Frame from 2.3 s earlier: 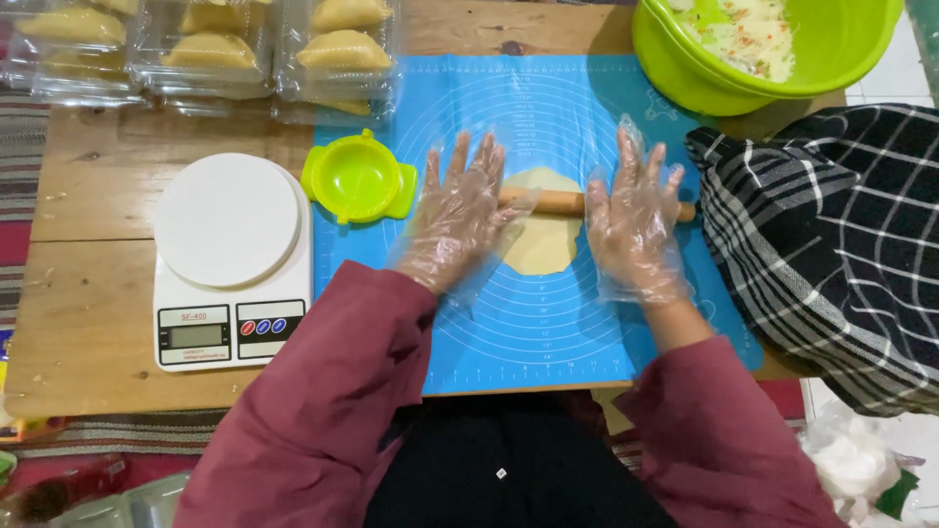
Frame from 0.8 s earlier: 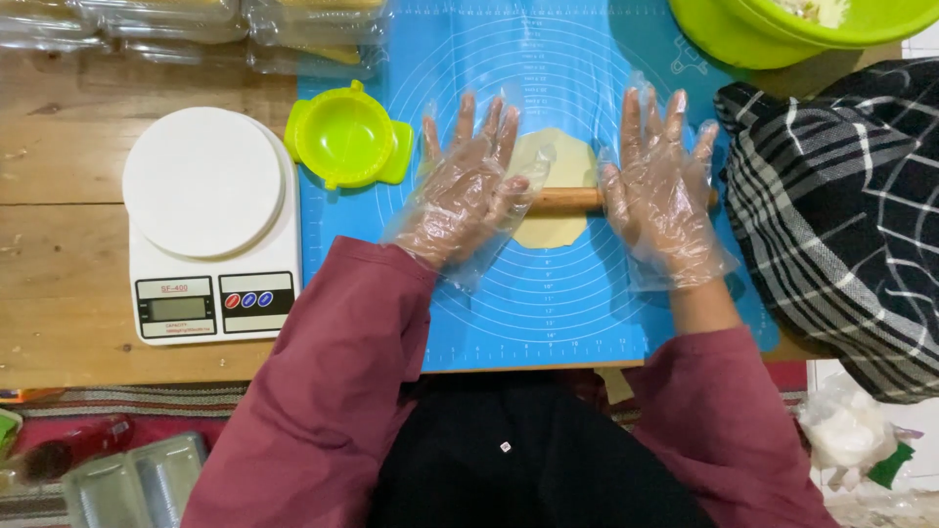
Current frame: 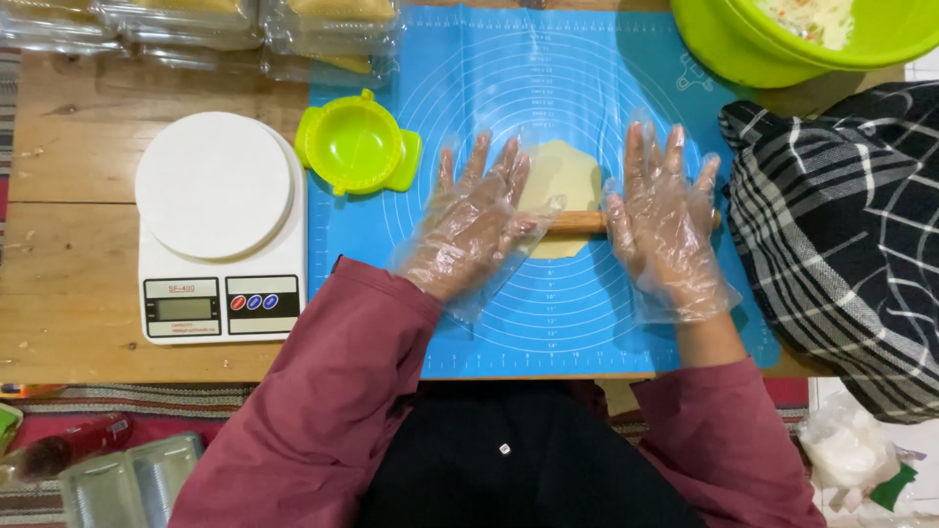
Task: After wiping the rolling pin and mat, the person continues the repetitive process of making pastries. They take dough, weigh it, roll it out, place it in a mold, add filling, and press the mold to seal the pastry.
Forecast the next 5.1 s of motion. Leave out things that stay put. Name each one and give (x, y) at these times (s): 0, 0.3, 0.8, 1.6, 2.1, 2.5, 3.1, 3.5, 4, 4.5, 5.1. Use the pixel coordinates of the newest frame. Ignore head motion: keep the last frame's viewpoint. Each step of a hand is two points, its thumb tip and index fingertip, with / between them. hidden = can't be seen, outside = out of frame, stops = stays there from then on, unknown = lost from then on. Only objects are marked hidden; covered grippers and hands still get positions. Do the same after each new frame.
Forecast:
wooden rolling pin: (584, 221) (584, 229) (594, 231) (592, 226) (599, 230) (603, 227) (598, 240) (604, 242) (611, 265) (615, 261) (613, 273)
clear plastic box with three pastries: (335, 12) (335, 12) (335, 12) (335, 12) (335, 12) (335, 12) (335, 12) (335, 12) outside outside (488, 8)
left hand: (536, 220)/(529, 155) (547, 176)/(518, 115) (556, 172)/(525, 109) (557, 196)/(544, 128) (560, 206)/(543, 135) (550, 192)/(530, 123) (564, 246)/(543, 172) (521, 73)/(490, 56) outside outside/(445, 11) (484, 83)/(482, 103)
right hand: (615, 194)/(638, 129) (601, 190)/(638, 96) (603, 166)/(646, 86) (599, 183)/(626, 105) (602, 185)/(625, 111) (605, 178)/(628, 104) (604, 212)/(622, 137) (612, 208)/(634, 141) (617, 224)/(637, 158) (619, 229)/(648, 162) (611, 234)/(635, 166)

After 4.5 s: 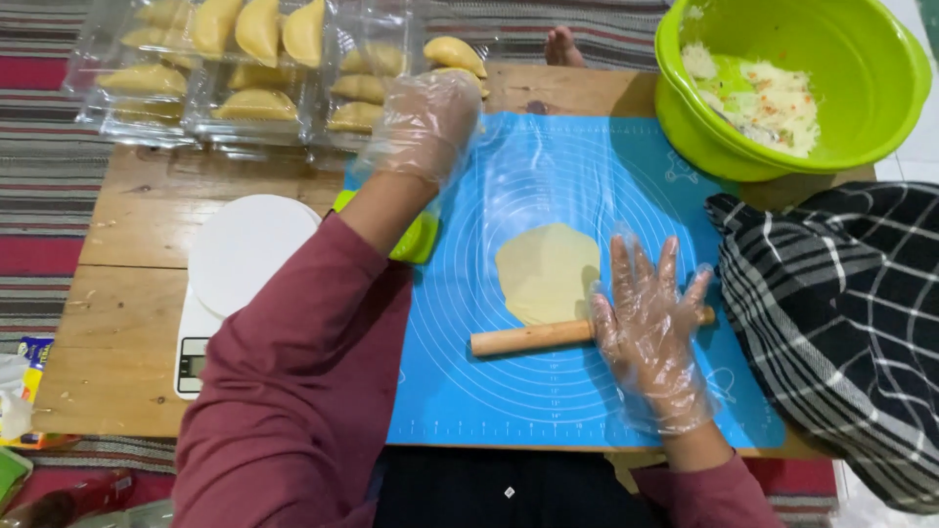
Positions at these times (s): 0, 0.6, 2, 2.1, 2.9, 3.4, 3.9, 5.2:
wooden rolling pin: (590, 330) (606, 352) (545, 325) (544, 324) (534, 359) (545, 361) stops
flat round of dough: (547, 274) (547, 274) (534, 289) (530, 283) (529, 276) (529, 276) (544, 284) (541, 288)
clear plastic box with three pastries: (452, 81) (472, 120) (451, 115) stops
left hand: (443, 103)/(449, 112) (479, 170)/(477, 187) (523, 311)/(508, 245) (517, 332)/(512, 261) (528, 419)/(538, 333) (504, 227)/(512, 215) (520, 229)/(524, 225) (532, 237)/(538, 219)
right hand: (599, 300)/(621, 241) (592, 304)/(612, 243) (555, 238)/(577, 178) (557, 253)/(574, 187) (578, 313)/(596, 250) (573, 239)/(580, 229) (575, 238)/(580, 230) (576, 237)/(578, 242)

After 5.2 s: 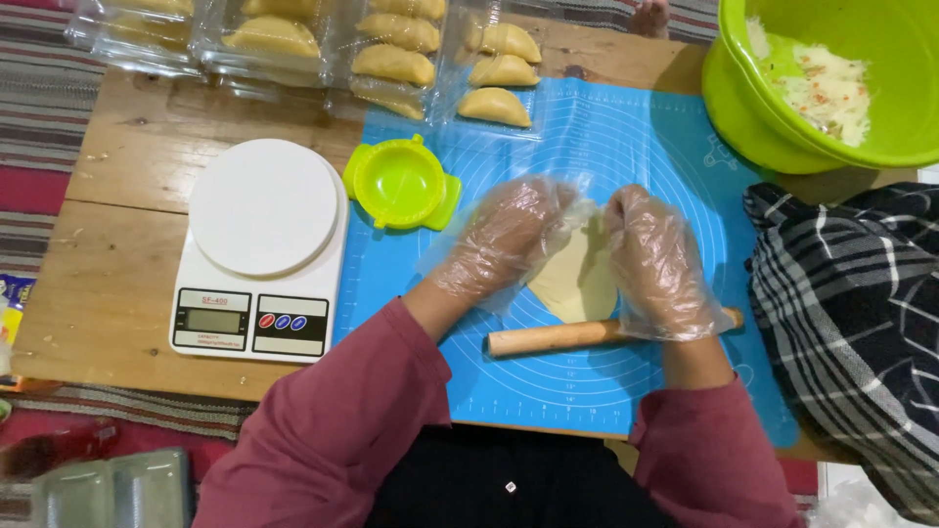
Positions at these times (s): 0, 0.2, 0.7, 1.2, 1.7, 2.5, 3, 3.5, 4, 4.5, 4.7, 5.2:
wooden rolling pin: (613, 331) (613, 331) (613, 331) (613, 331) (613, 331) (613, 331) (613, 331) (625, 261) (624, 253) (607, 239) (604, 235) (625, 248)
flat round of dough: (574, 264) (573, 273) (574, 273) (577, 264) (591, 255) (573, 247) (575, 250) (575, 250) (571, 245) (569, 253) stops
left hand: (569, 211)/(576, 193) (573, 221)/(589, 188) (579, 237)/(576, 232) (572, 235)/(551, 239) (559, 216)/(551, 232) (555, 186)/(555, 168) (511, 159)/(517, 142) (569, 213)/(547, 200) (536, 202)/(532, 201) (532, 186)/(541, 198) (552, 191)/(554, 173) (536, 202)/(537, 187)
right hand: (612, 215)/(612, 221) (598, 227)/(589, 226) (594, 278)/(599, 216) (602, 271)/(597, 255) (640, 254)/(642, 252) (606, 219)/(617, 200) (603, 388)/(588, 326) (596, 278)/(603, 241) (634, 222)/(652, 189) (623, 189)/(642, 146) (625, 163)/(643, 125) (624, 188)/(660, 135)

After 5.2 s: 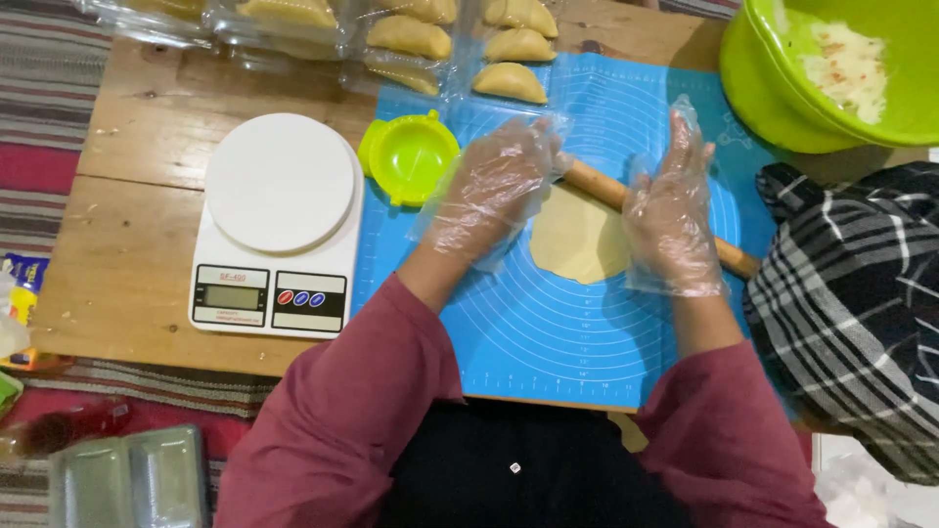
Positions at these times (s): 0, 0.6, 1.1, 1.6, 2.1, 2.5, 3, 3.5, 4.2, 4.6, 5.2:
wooden rolling pin: (650, 213) (650, 215) (649, 228) (646, 238) (619, 246) (632, 201) (659, 183) (662, 202) (667, 191) stops
left hand: (547, 174)/(549, 159) (554, 175)/(552, 180) (540, 177)/(535, 182) (539, 186)/(533, 181) (522, 201)/(517, 192) (535, 171)/(508, 170) (501, 99)/(497, 77) (523, 115)/(547, 99) (513, 97)/(489, 101) (458, 94)/(370, 46) (423, 104)/(414, 45)
right hand: (637, 160)/(676, 104) (651, 188)/(695, 117) (636, 222)/(669, 150) (641, 224)/(682, 151) (624, 245)/(656, 182) (637, 163)/(672, 108) (643, 128)/(678, 69) (627, 174)/(659, 114) (641, 143)/(638, 119) (605, 36)/outside (521, 44)/(561, 41)

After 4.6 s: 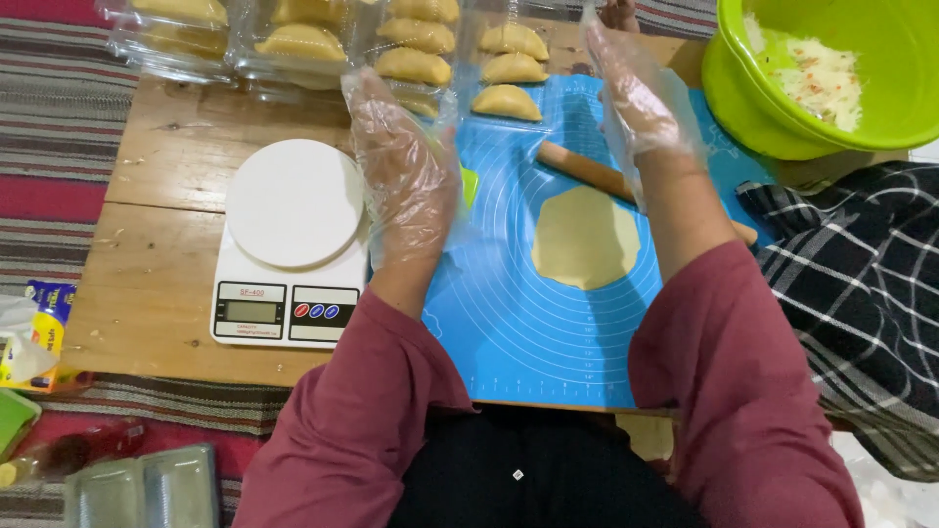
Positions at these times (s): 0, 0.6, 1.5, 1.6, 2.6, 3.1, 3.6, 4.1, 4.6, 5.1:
wooden rolling pin: (646, 194) (646, 194) (646, 194) (646, 194) (646, 194) (646, 194) (646, 194) (645, 221) (634, 236) (639, 219)
clear plastic box with three pastries: (512, 69) (505, 77) (547, 29) (509, 20) (426, 20) (413, 21) (423, 39) stops
left hand: (447, 122)/(364, 82) (415, 132)/(405, 79) (404, 140)/(425, 104) (409, 139)/(424, 102) (409, 151)/(394, 101) (398, 144)/(398, 140) (497, 173)/(471, 181) (533, 200)/(512, 181) (535, 204)/(524, 206) (519, 190)/(509, 201)
right hand: (579, 67)/(611, 8) (505, 75)/(543, 71) (592, 34)/outside (566, 22)/(581, 6) (461, 14)/(487, 16) outside/(478, 27) (603, 118)/(601, 106) (653, 189)/(668, 222) (616, 205)/(633, 234) (619, 176)/(634, 211)

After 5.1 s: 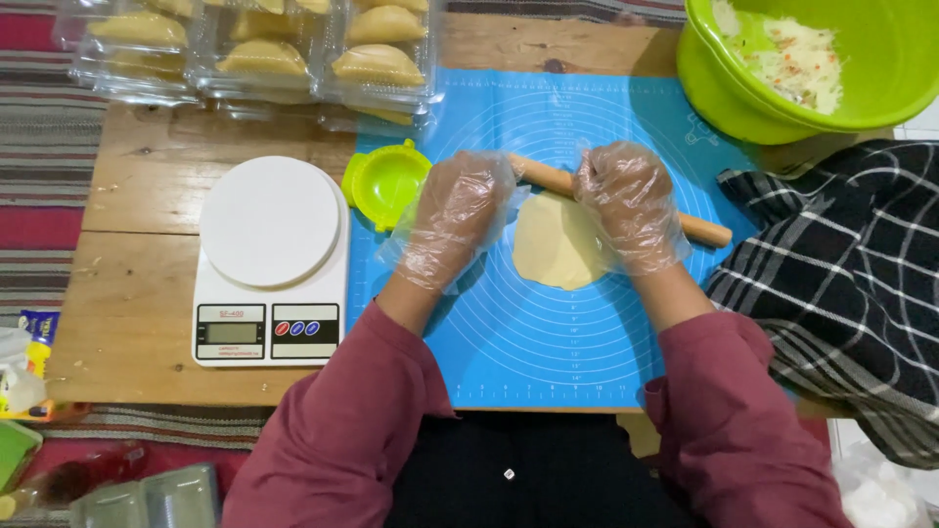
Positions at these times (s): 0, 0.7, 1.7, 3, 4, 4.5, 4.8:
wooden rolling pin: (616, 199) (621, 211) (605, 273) (584, 289) (582, 311) stops
flat round of dough: (565, 239) (561, 248) (534, 236) (530, 217) (517, 241) (507, 256) (509, 261)
left hand: (500, 179)/(491, 191) (511, 187)/(507, 168) (516, 236)/(499, 212) (513, 287)/(497, 272) (531, 286)/(510, 237) (529, 205)/(517, 185) (543, 215)/(534, 185)
right hand: (598, 158)/(615, 192) (631, 186)/(651, 212) (622, 246)/(648, 273) (610, 271)/(639, 305) (565, 187)/(566, 180) (564, 190)/(568, 187) (568, 204)/(565, 201)

